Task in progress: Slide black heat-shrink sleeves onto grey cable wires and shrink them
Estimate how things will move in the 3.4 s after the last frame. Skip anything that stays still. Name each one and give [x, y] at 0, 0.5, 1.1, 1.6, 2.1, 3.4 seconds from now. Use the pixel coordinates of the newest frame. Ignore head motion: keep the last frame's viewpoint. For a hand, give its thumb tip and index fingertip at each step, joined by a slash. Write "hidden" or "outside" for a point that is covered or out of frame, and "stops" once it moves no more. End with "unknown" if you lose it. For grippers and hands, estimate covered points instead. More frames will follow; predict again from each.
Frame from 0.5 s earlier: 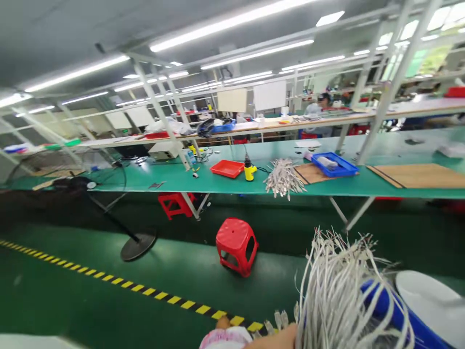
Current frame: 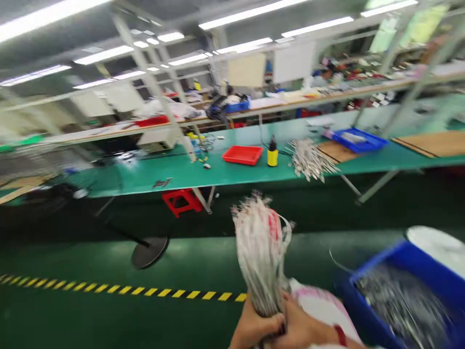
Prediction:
bundle of grey cables: [263, 276] [206, 219] [220, 183] [224, 166] [233, 169] [232, 166]
left hand: [282, 322]/[274, 292] [214, 229]/[212, 230] [217, 183]/[222, 180] [212, 163]/[214, 162] [225, 168]/[227, 166] [227, 173]/[230, 164]

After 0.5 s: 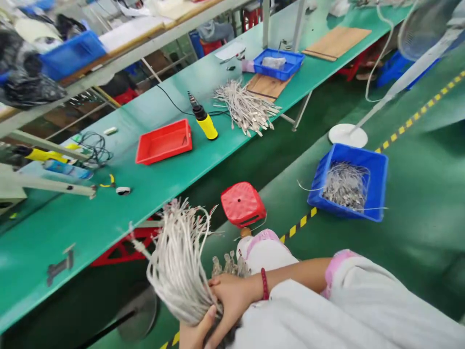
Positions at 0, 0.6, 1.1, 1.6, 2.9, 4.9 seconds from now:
bundle of grey cables: [190, 286] [176, 213] [163, 174] [179, 168] [176, 165] [169, 170]
left hand: [214, 301]/[210, 293] [170, 228]/[175, 211] [141, 184]/[141, 180] [167, 174]/[169, 169] [174, 180]/[171, 166] [224, 230]/[226, 241]
right hand: outside/[210, 322] [154, 249]/[156, 238] [129, 191]/[134, 191] unknown

